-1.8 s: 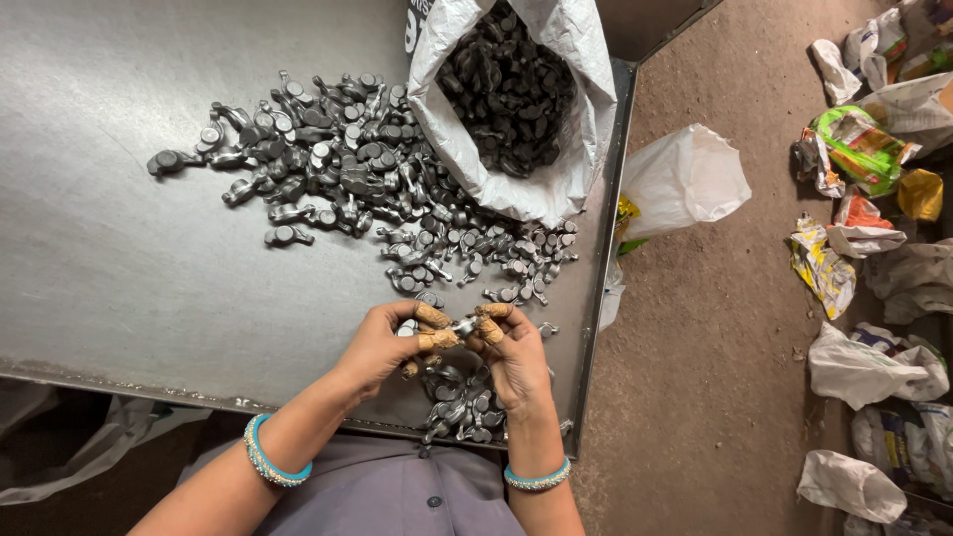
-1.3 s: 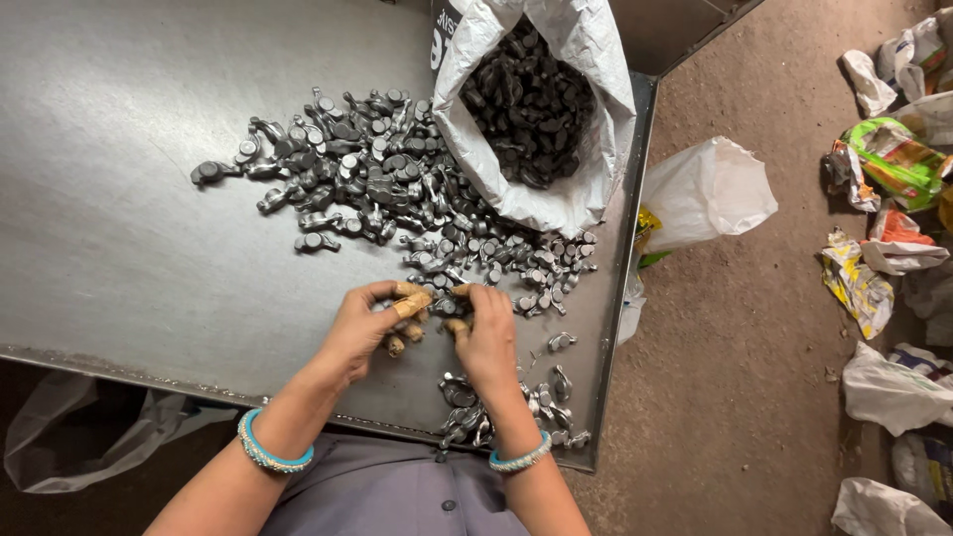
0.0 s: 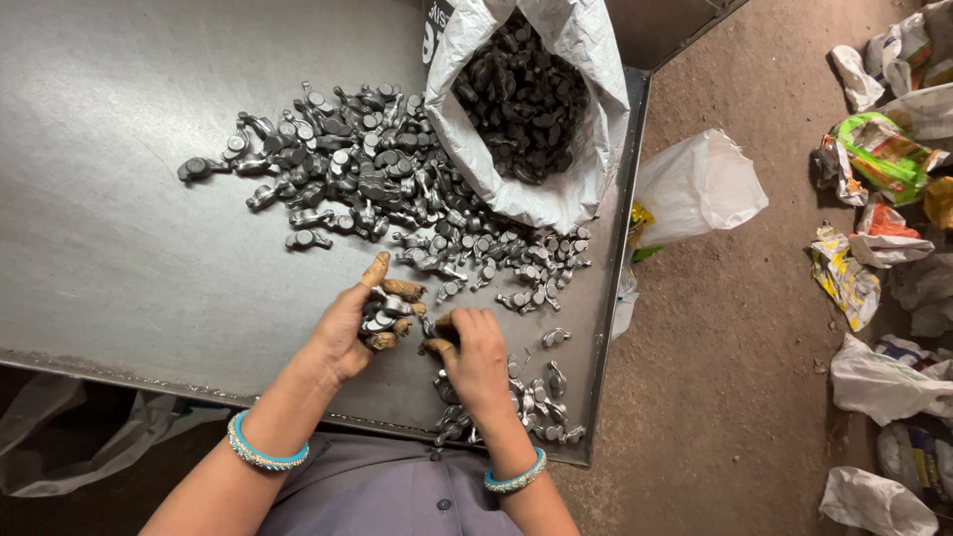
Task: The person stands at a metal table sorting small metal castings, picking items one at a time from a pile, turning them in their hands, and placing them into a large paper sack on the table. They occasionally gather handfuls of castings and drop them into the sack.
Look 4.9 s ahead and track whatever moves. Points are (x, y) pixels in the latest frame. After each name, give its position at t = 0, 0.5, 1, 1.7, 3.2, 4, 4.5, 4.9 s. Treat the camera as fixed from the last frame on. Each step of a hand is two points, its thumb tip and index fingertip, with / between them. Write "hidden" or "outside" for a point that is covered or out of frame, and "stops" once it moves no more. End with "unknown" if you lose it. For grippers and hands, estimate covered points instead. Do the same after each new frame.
handful of metal castings: (383, 314) (393, 319) (398, 332) (373, 323) hidden hidden hidden hidden
small metal casting: (429, 328) (487, 319) hidden hidden hidden hidden hidden hidden
small metal casting: hidden hidden (446, 304) (440, 329) hidden hidden hidden hidden
small metal casting: hidden hidden hidden hidden (432, 311) (472, 329) (494, 380) hidden
left hand: (378, 262)/(409, 290) (389, 267)/(423, 297) (392, 277)/(427, 307) (361, 271)/(396, 292) (424, 253)/(425, 228) (426, 341)/(439, 313) (418, 321)/(423, 284) (422, 319)/(428, 290)
right hand: (431, 342)/(449, 325) (498, 323)/(483, 314) (460, 315)/(451, 289) (456, 336)/(468, 315) (446, 309)/(430, 298) (489, 336)/(491, 312) (501, 384)/(492, 361) (455, 300)/(452, 274)

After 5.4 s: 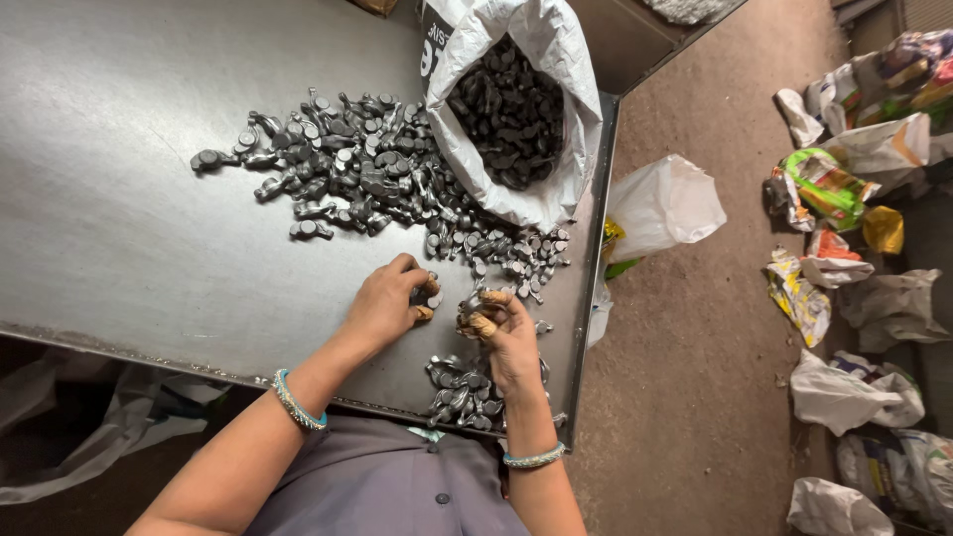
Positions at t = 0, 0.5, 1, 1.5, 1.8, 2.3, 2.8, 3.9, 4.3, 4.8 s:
small metal casting: (429, 296) (430, 302) (431, 315) (491, 315) hidden hidden hidden hidden hidden hidden
small metal casting: hidden hidden (434, 273) (434, 273) (451, 279) (455, 288) (404, 260) hidden hidden hidden
handful of metal castings: hidden hidden hidden hidden (417, 330) (381, 319) (357, 289) hidden hidden hidden
small metal casting: hidden hidden hidden hidden hidden hidden hidden (418, 287) (479, 323) (433, 341)
left hand: (424, 310)/(431, 291) (426, 279)/(423, 267) (394, 276)/(406, 282) (434, 295)/(444, 293) (417, 281)/(442, 312) (397, 279)/(409, 296) (366, 245)/(378, 245) (363, 261)/(358, 239) (398, 281)/(400, 256) (410, 313)/(433, 330)
right hand: (474, 314)/(484, 295) (483, 313)/(472, 291) (434, 327)/(444, 308) (506, 315)/(495, 309) (468, 305)/(467, 285) (451, 309)/(462, 289) (417, 273)/(416, 252) (436, 309)/(430, 284) (492, 333)/(490, 306) (450, 330)/(450, 314)

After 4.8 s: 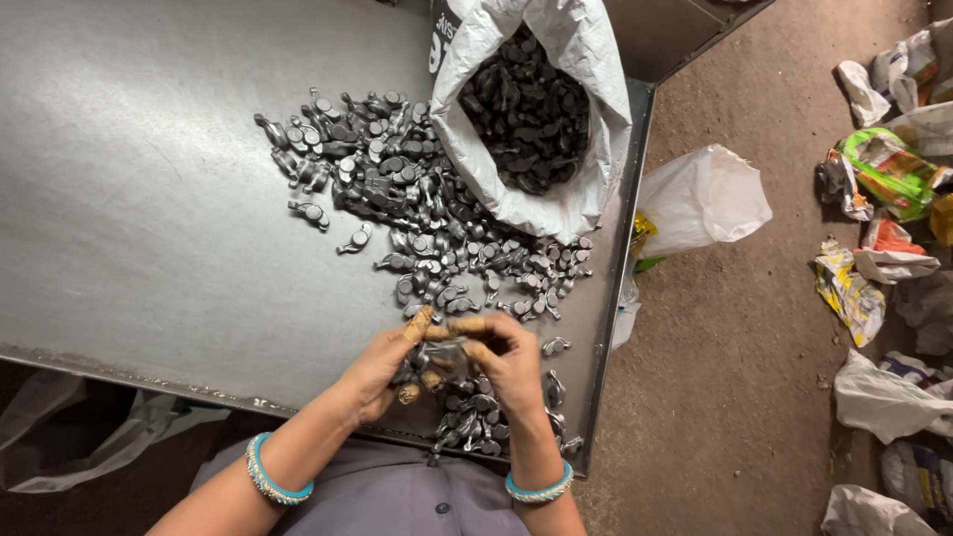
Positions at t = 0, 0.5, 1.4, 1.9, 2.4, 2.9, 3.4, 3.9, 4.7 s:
handful of metal castings: (412, 366) (369, 322) (416, 330) (429, 354) (394, 327) (436, 312) hidden hidden hidden
small metal casting: hidden (464, 325) (503, 333) hidden hidden hidden hidden hidden hidden
small metal casting: hidden hidden hidden (451, 300) (451, 300) (482, 315) hidden hidden hidden
small metal casting: hidden hidden hidden hidden hidden hidden hidden (469, 310) (475, 356)
left hand: (420, 322)/(446, 339) (398, 325)/(408, 307) (440, 340)/(448, 324) (433, 314)/(456, 326) (393, 291)/(415, 297) (444, 276)/(458, 290) (491, 216)/(480, 174) (396, 294)/(392, 253) (425, 325)/(428, 290)
right hand: (461, 342)/(462, 324) (493, 337)/(481, 331) (512, 340)/(514, 316) (487, 346)/(484, 319) (482, 327)/(471, 311) (502, 313)/(499, 299) (447, 294)/(458, 265) (480, 303)/(484, 280) (496, 357)/(490, 344)

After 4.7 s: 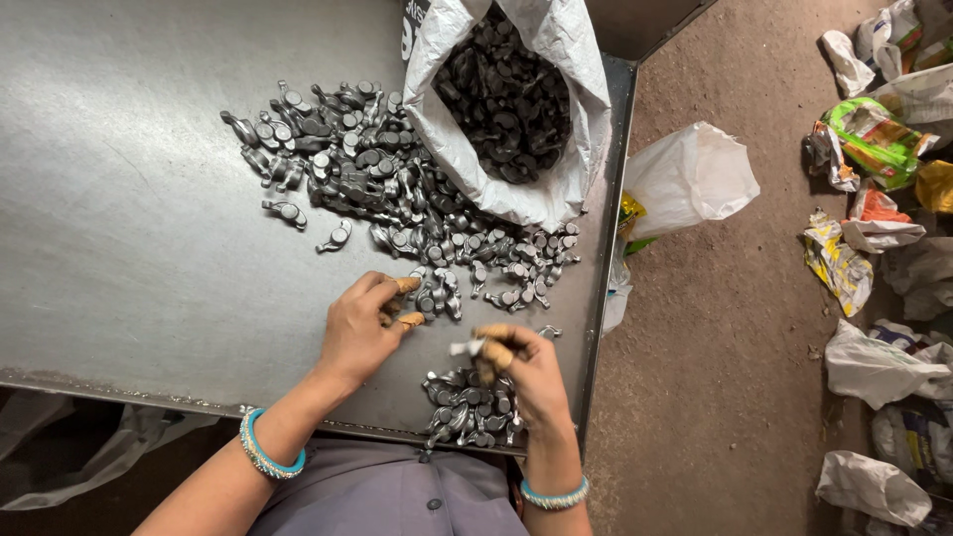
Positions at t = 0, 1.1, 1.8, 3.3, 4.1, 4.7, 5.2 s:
handful of metal castings: hidden (397, 336) (396, 337) (368, 303) (379, 311) (387, 316) (368, 319)
small metal casting: hidden hidden hidden (447, 277) (457, 293) (469, 339) hidden
left hand: (415, 320)/(416, 285) (397, 286)/(422, 311) (398, 287)/(423, 309) (393, 273)/(405, 269) (404, 258)/(401, 245) (415, 300)/(430, 307) (375, 276)/(394, 289)
right hand: (489, 348)/(482, 335) (453, 324)/(446, 291) (466, 327)/(464, 307) (435, 312)/(435, 286) (452, 300)/(457, 268) (483, 327)/(475, 326) (423, 296)/(431, 271)

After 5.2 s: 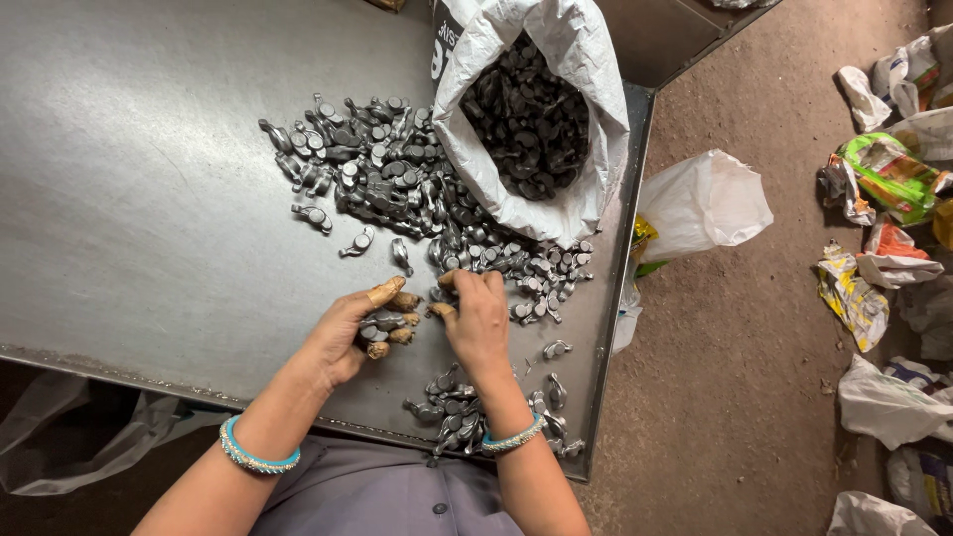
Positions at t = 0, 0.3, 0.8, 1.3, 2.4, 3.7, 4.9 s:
handful of metal castings: (381, 325) (333, 279) (338, 269) (392, 303) (378, 318) hidden hidden
small metal casting: (441, 296) (440, 383) hidden hidden hidden hidden hidden
small metal casting: (401, 256) (401, 256) (390, 252) (469, 330) hidden hidden hidden
small metal casting: (359, 243) (362, 241) (367, 247) (428, 285) (457, 299) hidden hidden
small metal casting: hidden hidden hidden hidden hidden (435, 325) (485, 330)
left hand: (391, 284)/(408, 297) (369, 274)/(364, 247) (361, 264)/(356, 246) (417, 301)/(415, 285) (383, 269)/(409, 292) (419, 277)/(420, 242) (444, 332)/(446, 313)
right hand: (436, 306)/(445, 281) (445, 370)/(455, 363) (389, 263)/(396, 245) (482, 340)/(494, 314) (463, 305)/(469, 286) (439, 336)/(437, 315) (493, 342)/(501, 322)

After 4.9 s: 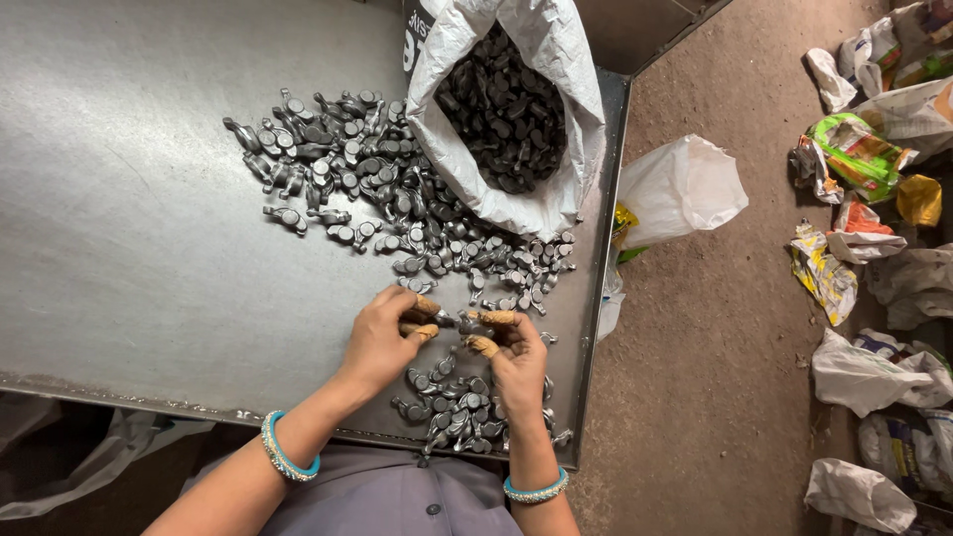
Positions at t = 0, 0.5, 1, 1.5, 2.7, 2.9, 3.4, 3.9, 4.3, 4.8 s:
handful of metal castings: (417, 317) (384, 324) (403, 325) (404, 343) (408, 336) (390, 335) (378, 329) (380, 330) hidden hidden
small metal casting: hidden (438, 312) (460, 323) (420, 333) hidden hidden hidden hidden hidden hidden
small metal casting: hidden hidden hidden hidden (439, 293) (445, 294) (446, 315) (443, 318) hidden hidden
small metal casting: hidden hidden hidden hidden hidden hidden hidden hidden (436, 266) (431, 308)
left hand: (429, 329)/(430, 310) (390, 279)/(405, 290) (441, 341)/(428, 321) (409, 301)/(425, 311) (422, 287)/(442, 309) (412, 291)/(425, 296) (396, 288)/(408, 287) (401, 291)/(410, 290) (413, 272)/(416, 257) (407, 271)/(389, 229)
right hand: (479, 337)/(487, 316) (434, 323)/(441, 300) (474, 330)/(480, 307) (438, 332)/(445, 307) (469, 322)/(462, 302) (458, 310)/(456, 277) (469, 316)/(464, 295) (461, 314)/(463, 297) (438, 289)/(446, 249) (438, 328)/(450, 302)

